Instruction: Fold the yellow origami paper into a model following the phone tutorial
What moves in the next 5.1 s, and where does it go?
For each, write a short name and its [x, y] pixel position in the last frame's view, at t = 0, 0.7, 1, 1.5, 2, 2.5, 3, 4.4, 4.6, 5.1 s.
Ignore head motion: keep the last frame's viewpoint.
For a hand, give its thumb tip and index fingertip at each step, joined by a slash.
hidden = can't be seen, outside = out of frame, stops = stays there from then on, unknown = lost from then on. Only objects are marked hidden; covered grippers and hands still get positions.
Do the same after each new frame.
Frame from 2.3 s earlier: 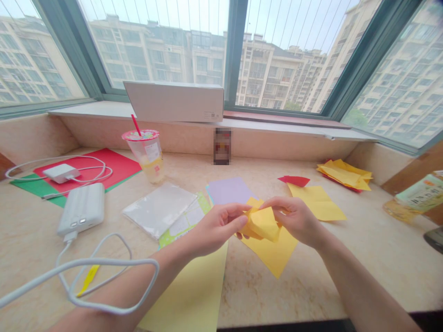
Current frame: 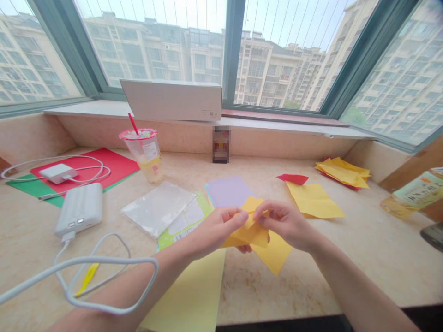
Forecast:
folded yellow origami model: [249, 231] [248, 234] [249, 235] [248, 231] [251, 234] [242, 225] [239, 220] [242, 199] [241, 204] [242, 206]
left hand: [250, 215]/[258, 228] [245, 208]/[264, 232] [251, 211]/[266, 226] [250, 211]/[261, 223] [249, 210]/[253, 221] [241, 204]/[248, 218] [233, 199]/[243, 211] [247, 206]/[244, 207] [255, 215]/[253, 208] [255, 219]/[254, 216]
right hand: [256, 218]/[255, 221] [252, 217]/[249, 199] [252, 215]/[249, 203] [251, 212]/[247, 203] [249, 214]/[243, 211] [249, 222]/[238, 217] [245, 222]/[238, 214] [251, 208]/[251, 191] [250, 211]/[245, 196] [251, 217]/[245, 215]

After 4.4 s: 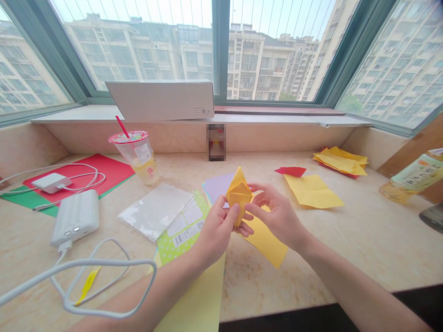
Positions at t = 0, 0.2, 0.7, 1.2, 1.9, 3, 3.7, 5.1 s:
folded yellow origami model: [239, 196] [237, 201] [239, 203] [239, 207] [239, 201] [239, 207] [241, 203] [238, 194]
left hand: [243, 203]/[241, 204] [252, 211]/[251, 204] [252, 215]/[252, 212] [240, 203]/[249, 214] [250, 213]/[252, 211] [246, 211]/[250, 215] [243, 208]/[248, 218] [234, 199]/[243, 196]
right hand: [248, 204]/[248, 188] [247, 207]/[242, 193] [248, 213]/[243, 212] [249, 215]/[248, 219] [248, 206]/[245, 192] [254, 217]/[240, 211] [243, 206]/[248, 197] [249, 203]/[245, 208]

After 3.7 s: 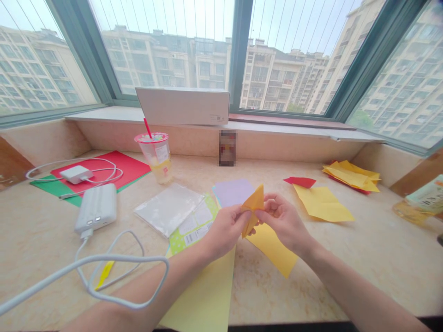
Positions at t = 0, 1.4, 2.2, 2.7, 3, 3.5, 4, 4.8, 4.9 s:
folded yellow origami model: [253, 207] [250, 198] [246, 203] [245, 203] [246, 203] [247, 206] [247, 206] [250, 221] [252, 222]
left hand: [256, 211]/[260, 222] [247, 202]/[255, 200] [250, 207]/[255, 213] [252, 210]/[258, 212] [254, 211]/[259, 209] [255, 214]/[257, 209] [235, 214]/[245, 200] [242, 218]/[252, 216] [242, 218]/[251, 217]
right hand: [255, 210]/[260, 202] [260, 208]/[256, 212] [243, 217]/[240, 218] [245, 213]/[243, 221] [247, 214]/[243, 220] [249, 210]/[248, 219] [260, 198]/[262, 204] [253, 219]/[252, 214] [253, 219]/[253, 215]

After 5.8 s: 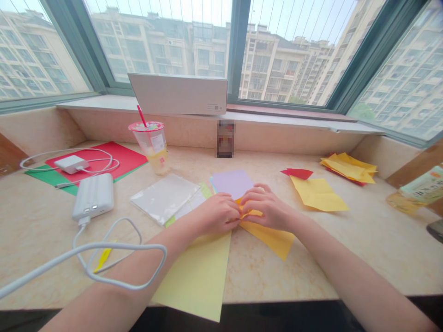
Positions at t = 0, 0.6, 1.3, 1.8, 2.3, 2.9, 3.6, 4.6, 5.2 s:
folded yellow origami model: [246, 212] [247, 210] [244, 201] [246, 202] [243, 210] [243, 211] [252, 217] [260, 219] [253, 208]
left hand: [241, 220]/[238, 227] [238, 217]/[239, 223] [233, 203]/[235, 208] [237, 208]/[235, 214] [242, 228]/[248, 211] [241, 220]/[238, 223] [243, 204]/[244, 199] [265, 211]/[269, 214] [254, 203]/[253, 201]
right hand: [243, 218]/[244, 216] [247, 213]/[240, 215] [252, 205]/[241, 206] [253, 216]/[240, 214] [254, 219]/[243, 225] [253, 227]/[240, 224] [257, 218]/[249, 200] [260, 202]/[258, 187] [257, 200]/[261, 201]

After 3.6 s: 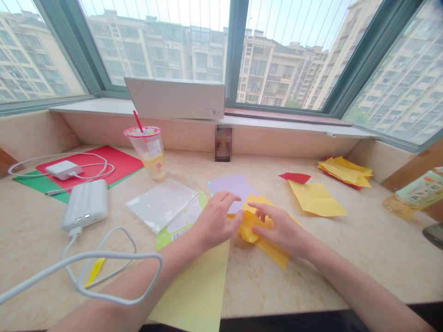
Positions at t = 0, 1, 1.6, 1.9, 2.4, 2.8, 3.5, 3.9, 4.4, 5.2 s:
folded yellow origami model: [251, 224] [260, 228] [252, 216] [251, 215] [261, 217] [257, 232] [259, 228] [256, 232] [255, 231] [256, 225]
left hand: [242, 211]/[243, 205] [264, 220]/[269, 221] [253, 211]/[252, 208] [252, 209]/[254, 207] [263, 229]/[267, 203] [262, 216]/[262, 232] [257, 218]/[260, 232] [261, 224]/[265, 226] [254, 233]/[256, 236] [259, 230]/[269, 223]
right hand: [256, 224]/[248, 206] [259, 209]/[257, 194] [257, 207]/[260, 208] [256, 209]/[256, 208] [270, 203]/[266, 202] [261, 213]/[257, 216] [256, 217]/[257, 220] [258, 218]/[256, 218] [260, 219]/[253, 220] [267, 218]/[258, 214]

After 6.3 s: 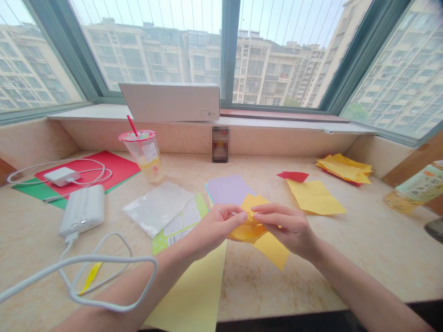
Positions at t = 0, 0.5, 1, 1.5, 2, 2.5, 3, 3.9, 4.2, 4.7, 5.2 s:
folded yellow origami model: [249, 226] [250, 226] [250, 228] [249, 228] [252, 227] [251, 225] [252, 226] [252, 220] [254, 216] [257, 207] [254, 206]
left hand: [252, 216]/[255, 223] [251, 217]/[259, 224] [253, 220]/[251, 227] [248, 218]/[250, 232] [246, 217]/[250, 229] [246, 219]/[248, 223] [248, 218]/[247, 226] [257, 230]/[256, 222] [256, 229]/[255, 217] [248, 212]/[245, 219] [244, 207]/[237, 197]
right hand: [264, 223]/[252, 221] [265, 223]/[255, 221] [264, 223]/[251, 222] [257, 222]/[252, 223] [258, 216]/[252, 197] [257, 216]/[248, 210] [256, 216]/[255, 224] [254, 224]/[252, 217] [258, 213]/[259, 211] [264, 209]/[265, 207] [262, 210]/[259, 198]

